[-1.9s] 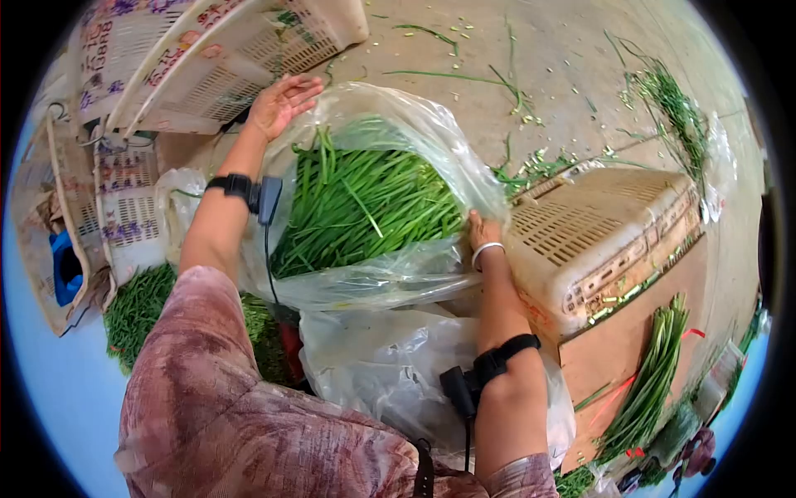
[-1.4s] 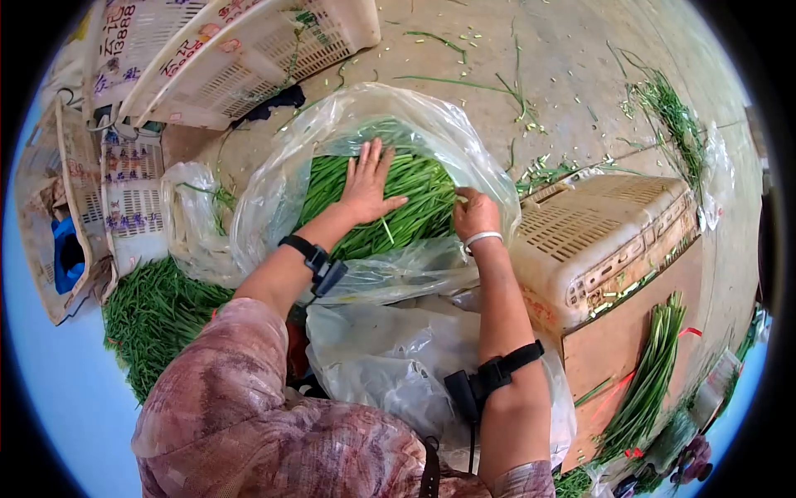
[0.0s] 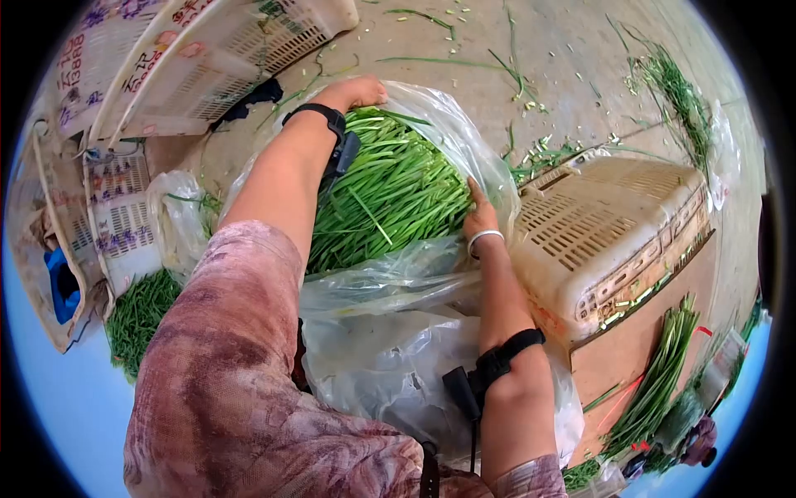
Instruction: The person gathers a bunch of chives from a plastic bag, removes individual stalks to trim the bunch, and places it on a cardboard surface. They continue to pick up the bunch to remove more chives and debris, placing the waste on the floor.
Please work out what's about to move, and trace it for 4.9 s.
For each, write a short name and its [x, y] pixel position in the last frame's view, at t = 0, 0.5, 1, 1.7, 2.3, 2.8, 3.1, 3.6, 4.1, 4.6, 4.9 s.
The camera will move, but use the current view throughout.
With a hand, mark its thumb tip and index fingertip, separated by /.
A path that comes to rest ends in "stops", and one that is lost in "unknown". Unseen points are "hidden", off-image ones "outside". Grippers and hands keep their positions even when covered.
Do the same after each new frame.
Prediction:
left hand: [385, 100]/[382, 99] [368, 70]/[366, 58] [422, 193]/[392, 141] [423, 209]/[422, 177] [424, 205]/[424, 172] [389, 193]/[403, 170] [389, 197]/[383, 168] [407, 238]/[410, 186] [370, 162]/[378, 145] [391, 197]/[403, 165] [387, 210]/[398, 176]
right hand: [473, 211]/[470, 174] [475, 215]/[470, 195] [470, 215]/[467, 203] [522, 245]/[523, 213] [523, 240]/[523, 210] [527, 238]/[527, 209] [437, 233]/[459, 196] [405, 192]/[425, 182] [407, 194]/[419, 187] [388, 200]/[425, 179] [402, 199]/[422, 196]

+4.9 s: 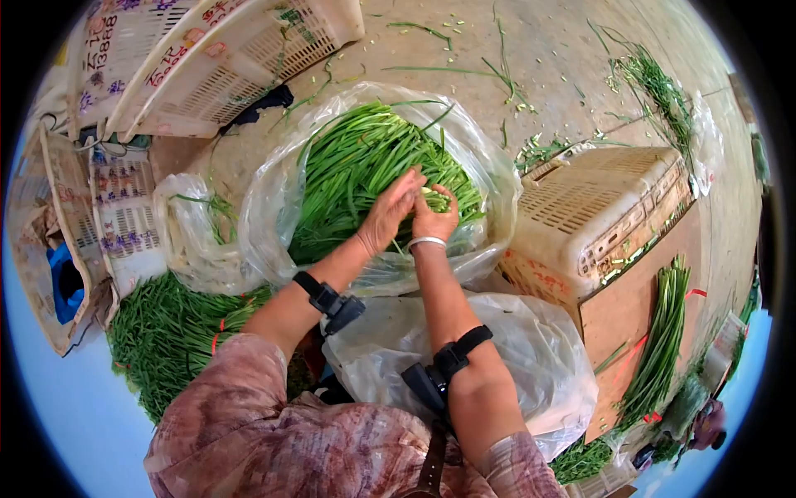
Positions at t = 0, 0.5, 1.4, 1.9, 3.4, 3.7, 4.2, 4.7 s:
bunch of green chives: [400, 209] [397, 215] [395, 211] [388, 208] [380, 223] [383, 223] stops
left hand: [410, 188]/[414, 164] [432, 184]/[420, 131] [425, 168]/[414, 133] [385, 176]/[388, 160] [395, 277]/[404, 263] [393, 260]/[393, 257] [215, 28]/[221, 24] [556, 155]/[552, 145]
right hand: [414, 187]/[432, 185] [416, 188]/[432, 183] [403, 188]/[421, 179] [389, 188]/[404, 179] [425, 191]/[435, 184] [431, 194]/[441, 187] [430, 196]/[443, 189] [409, 199]/[421, 188]

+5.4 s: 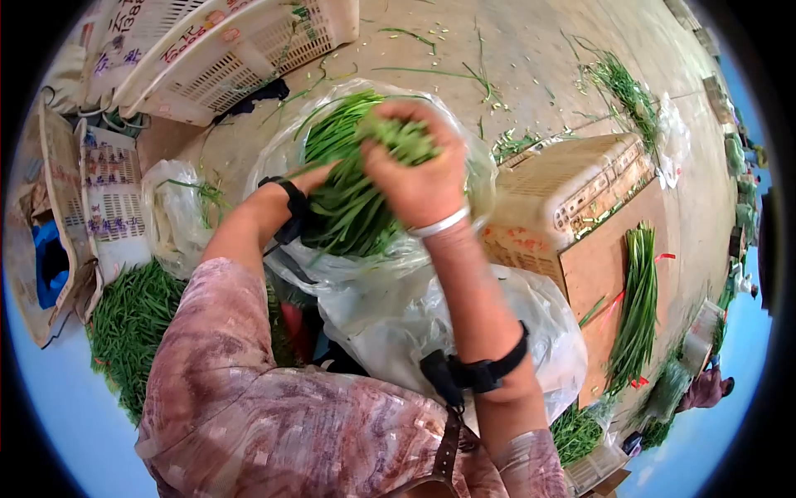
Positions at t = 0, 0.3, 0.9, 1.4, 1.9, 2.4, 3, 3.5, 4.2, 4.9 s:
bunch of green chives: [363, 184] [559, 203] [659, 481] outside [609, 482] [562, 469] [548, 469] [549, 467] [565, 494] [583, 485]
left hand: [349, 182]/[356, 186] [362, 169]/[366, 166] [611, 189]/[612, 133] outside/[670, 491] [642, 481]/[626, 493] [593, 479]/[577, 485] [567, 493]/[557, 490] [548, 486]/[552, 480] outside [582, 490]/[577, 483]
right hand: [372, 138]/[383, 111] [734, 172]/[737, 143] unknown

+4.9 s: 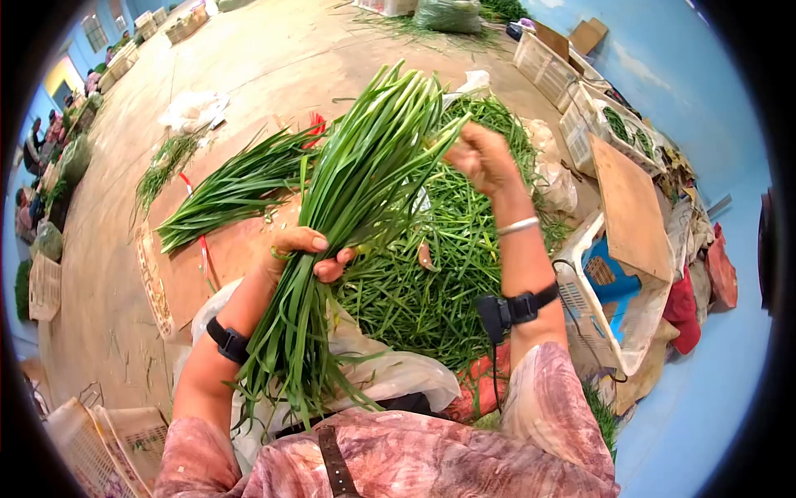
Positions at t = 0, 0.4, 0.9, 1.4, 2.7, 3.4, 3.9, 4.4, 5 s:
bunch of green chives: [333, 224] [322, 229] [326, 240] [319, 243] [304, 246] [296, 249] [301, 260] [299, 257] [308, 262]
left hand: [320, 236]/[355, 221] [291, 260]/[335, 255] [298, 269]/[331, 274] [304, 270]/[331, 246] [284, 281]/[298, 285] [277, 268]/[299, 276] [286, 264]/[314, 267] [282, 262]/[309, 270] [293, 289]/[317, 276]
right hand: [457, 125]/[453, 121] [432, 150]/[423, 137] [507, 122]/[500, 122] [490, 130]/[488, 129] [446, 168]/[441, 172] [462, 184]/[465, 173] [419, 178]/[416, 181] [418, 193]/[411, 187] [467, 196]/[468, 190]

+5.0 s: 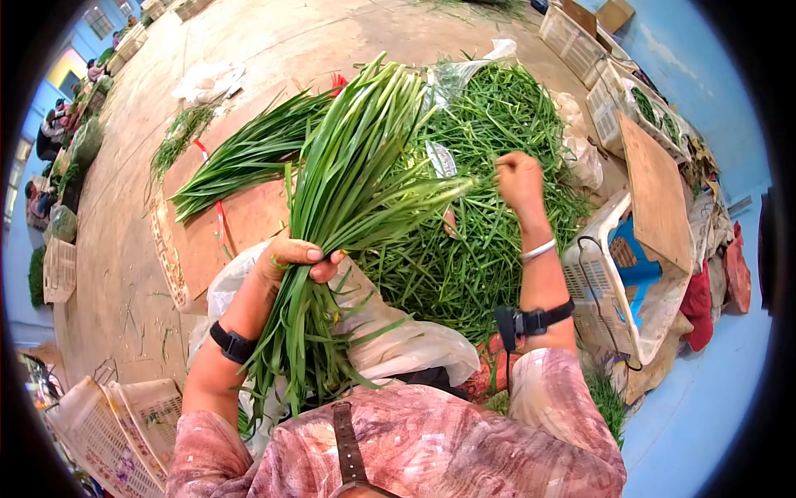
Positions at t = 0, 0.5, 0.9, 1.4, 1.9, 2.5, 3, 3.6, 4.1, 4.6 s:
bunch of green chives: [331, 224] [348, 223] [346, 228] [352, 220] [320, 162] [275, 258] [276, 258] [271, 262] [265, 272] [263, 275]
left hand: [314, 253]/[340, 240] [336, 264]/[359, 234] [334, 260]/[351, 257] [344, 260]/[369, 233] [286, 188]/[326, 126] [232, 271]/[246, 232] [237, 275]/[247, 238] [245, 291]/[247, 247] [257, 312]/[265, 274] [243, 295]/[221, 248]
right hand: [498, 162]/[499, 156] [455, 115]/[450, 113] [542, 105]/[551, 99] [473, 143]/[461, 136] [496, 149]/[463, 143] [381, 214]/[373, 212] [371, 214]/[369, 211] [370, 202]/[367, 202] [361, 199]/[345, 184] [389, 165]/[388, 168]

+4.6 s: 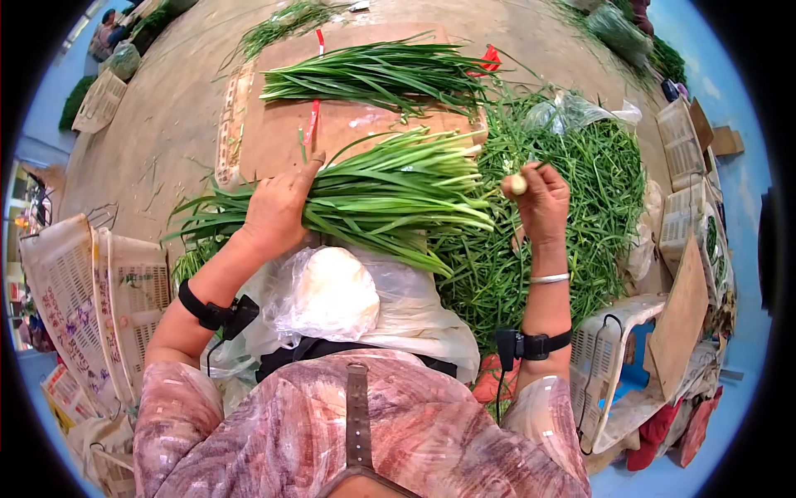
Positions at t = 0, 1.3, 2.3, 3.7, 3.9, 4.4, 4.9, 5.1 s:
left hand: [312, 208]/[319, 149] [312, 210]/[325, 161] [319, 214]/[322, 157] [319, 211]/[305, 150] [319, 216]/[321, 165] stops
right hand: [529, 168]/[525, 169] [444, 196]/[440, 202] [453, 219]/[457, 214] [461, 243]/[465, 234] [473, 239]/[474, 232] [580, 220]/[590, 221] [460, 204]/[452, 200] [514, 227]/[509, 234]

